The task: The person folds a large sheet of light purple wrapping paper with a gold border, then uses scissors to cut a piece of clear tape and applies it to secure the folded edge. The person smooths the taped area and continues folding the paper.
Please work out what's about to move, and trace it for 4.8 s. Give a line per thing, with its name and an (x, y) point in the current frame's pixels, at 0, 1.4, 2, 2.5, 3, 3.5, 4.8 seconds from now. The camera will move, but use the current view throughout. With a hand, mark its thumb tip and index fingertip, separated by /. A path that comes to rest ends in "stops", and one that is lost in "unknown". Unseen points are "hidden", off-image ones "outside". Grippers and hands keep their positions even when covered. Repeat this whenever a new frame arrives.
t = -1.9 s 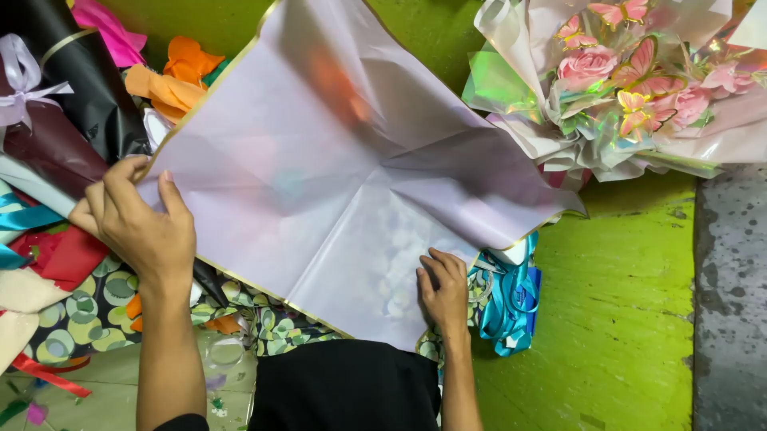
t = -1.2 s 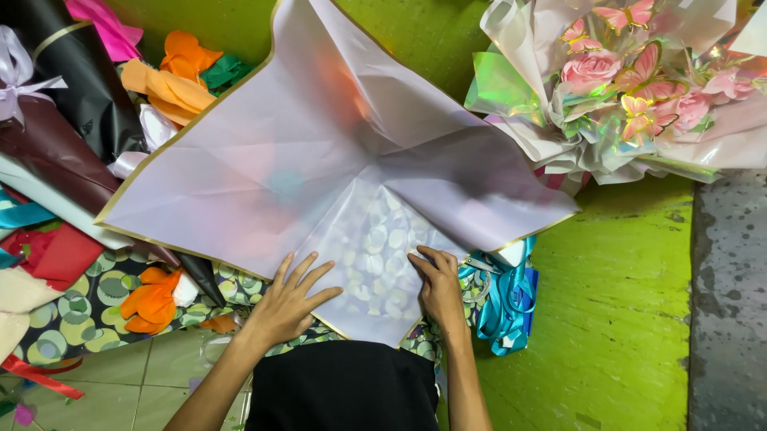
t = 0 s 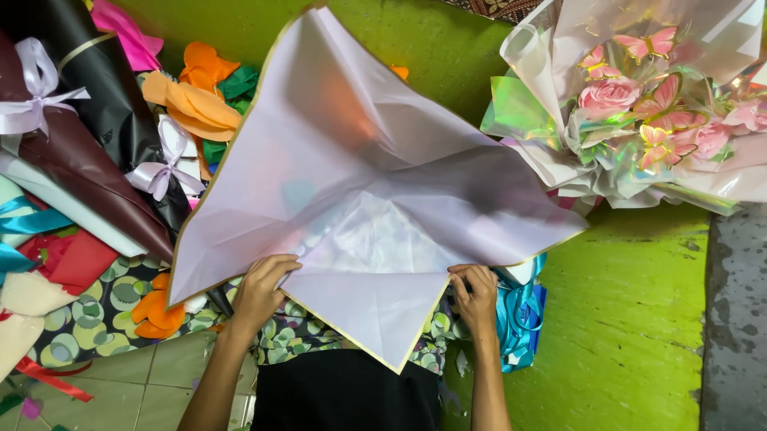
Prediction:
light purple wrapping paper with gold border: (372, 180) (390, 176) (383, 183) (385, 185) (388, 189) (385, 192) (389, 180)
left hand: (289, 280)/(300, 268) (313, 262)/(287, 282) (299, 289)/(279, 276) (295, 305)/(288, 290) (284, 314)/(292, 283) (293, 289)/(296, 282) (373, 273)/(379, 249)
right hand: (452, 271)/(453, 282) (445, 257)/(454, 282) (454, 258)/(463, 289) (460, 258)/(468, 289) (471, 257)/(474, 289) (438, 284)/(438, 291) (384, 282)/(397, 256)

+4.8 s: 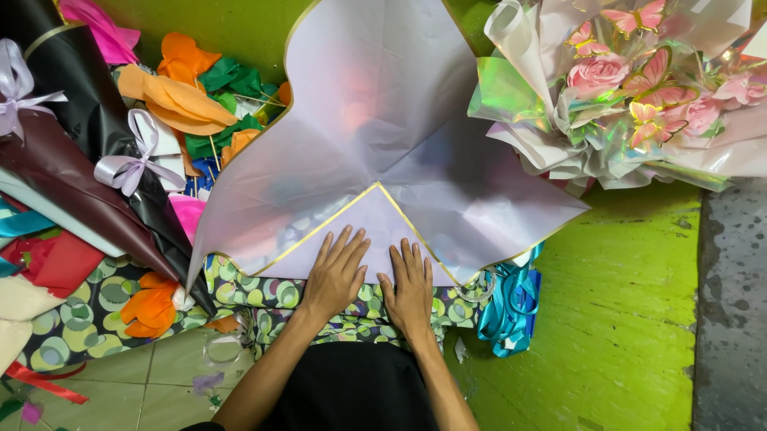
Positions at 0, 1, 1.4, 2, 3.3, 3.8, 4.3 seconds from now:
left hand: (367, 265)/(371, 241) (308, 260)/(300, 228) (306, 262)/(301, 232) (303, 265)/(314, 241) (344, 253)/(339, 224) (322, 253)/(317, 223) (320, 253)/(324, 234)
right hand: (378, 274)/(390, 247) (400, 284)/(410, 254) (401, 283)/(409, 254) (402, 278)/(411, 249) (397, 276)/(409, 246) (407, 276)/(412, 255) (459, 298)/(464, 295)

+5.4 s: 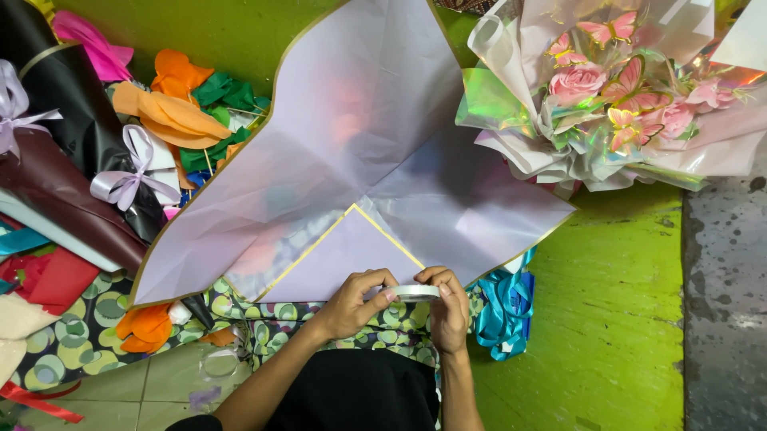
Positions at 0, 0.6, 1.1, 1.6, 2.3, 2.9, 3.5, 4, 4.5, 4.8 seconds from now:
roll of clear tape: (413, 292) (405, 302) (410, 301) (410, 301) (409, 299) (407, 302) (409, 303) (405, 306) stops
left hand: (396, 293)/(396, 302) (386, 307)/(408, 311) (388, 312)/(405, 319) (393, 310)/(404, 321) (394, 306)/(400, 325) (388, 310)/(398, 327) (392, 309)/(399, 327) (396, 310)/(393, 336) (386, 318)/(393, 331) (387, 326)/(400, 333)
right hand: (441, 288)/(432, 292) (420, 277)/(426, 297) (424, 276)/(431, 296) (422, 278)/(428, 299) (418, 276)/(428, 297) (417, 276)/(427, 296) (420, 280)/(429, 302) (409, 282)/(416, 304) stops

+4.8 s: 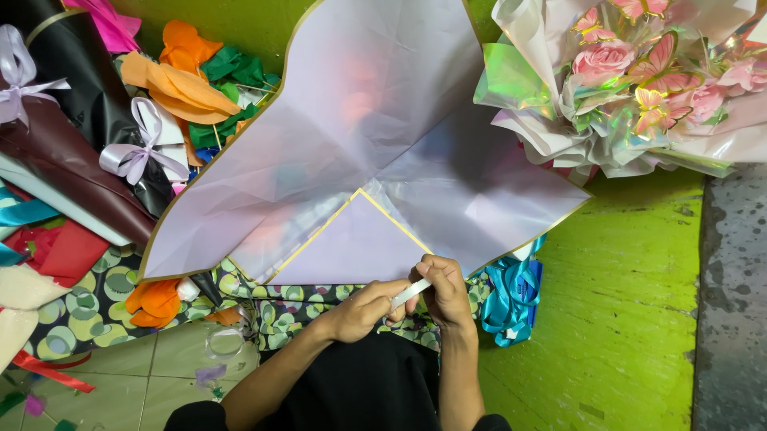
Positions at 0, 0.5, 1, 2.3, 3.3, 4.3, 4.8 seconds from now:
roll of clear tape: (409, 292) (409, 296) (410, 296) (402, 296) (411, 283) (527, 306) (453, 268)
left hand: (394, 308)/(407, 315) (395, 305)/(406, 318) (397, 312)/(410, 320) (387, 303)/(395, 318) (383, 293)/(411, 286) (347, 227)/(348, 238) (296, 226)/(293, 238)
right hand: (417, 266)/(424, 286) (413, 269)/(423, 290) (417, 268)/(427, 288) (406, 272)/(416, 298) (409, 274)/(415, 285) (574, 322)/(528, 321) (459, 277)/(464, 271)

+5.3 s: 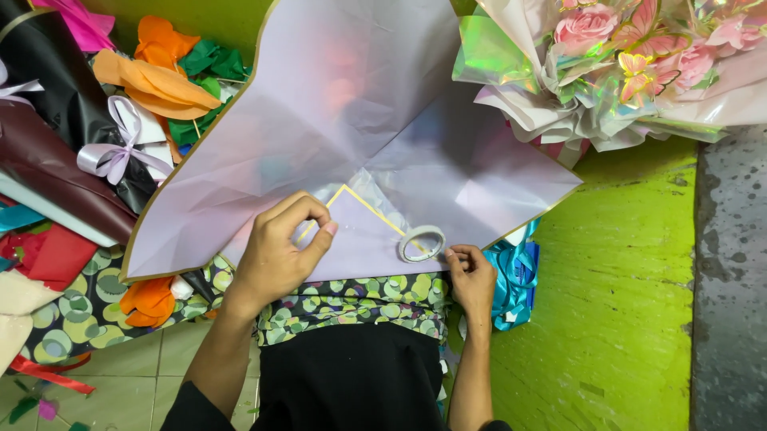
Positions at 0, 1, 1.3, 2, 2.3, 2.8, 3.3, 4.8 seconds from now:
roll of clear tape: (421, 244) (384, 231) (382, 230) (386, 232) (389, 235) (396, 238) (396, 245) hidden
black-handled scissors: hidden hidden hidden (520, 263) (494, 235) (478, 241) (445, 236) (404, 234)
left hand: (335, 224)/(327, 232) (365, 208)/(353, 219) (358, 205)/(346, 216) (362, 201)/(350, 211) (367, 200)/(356, 211) (395, 208)/(381, 217) (400, 209)/(390, 219) (378, 205)/(370, 220)
right hand: (449, 255)/(452, 251) (461, 257)/(472, 254) (493, 260)/(502, 263) (508, 257)/(531, 237) (528, 244)/(501, 201) (495, 236)/(502, 231) (484, 245)/(478, 219) (373, 205)/(391, 205)

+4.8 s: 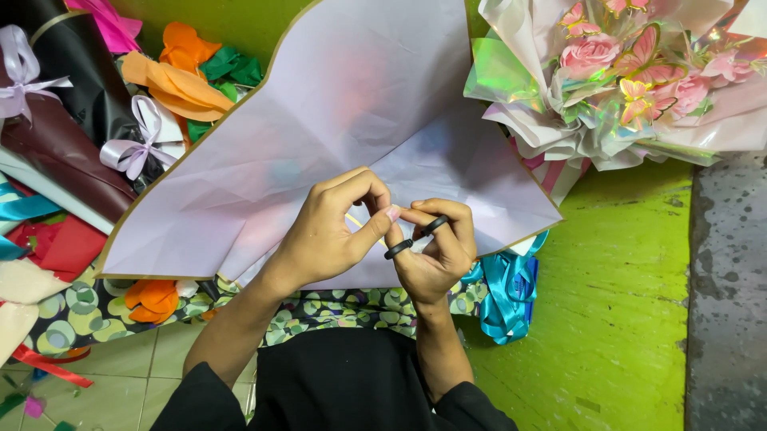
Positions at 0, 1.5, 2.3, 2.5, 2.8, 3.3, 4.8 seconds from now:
black-handled scissors: (415, 237) (454, 222) (469, 248) (469, 259) (487, 233) (474, 218) (428, 242)
piece of clear tape: (394, 212) (399, 215) (384, 182) (366, 173) (388, 196) (396, 208) (364, 227)
left hand: (393, 207)/(385, 220) (396, 226)/(405, 204) (386, 197)/(383, 162) (376, 184)/(368, 141) (391, 209)/(393, 171) (396, 219)/(406, 183) (354, 260)/(370, 172)
right hand: (387, 208)/(404, 209) (428, 210)/(435, 186) (546, 256)/(483, 221) (526, 277)/(480, 233) (584, 273)/(527, 226) (567, 236)/(511, 210) (393, 236)/(398, 210)

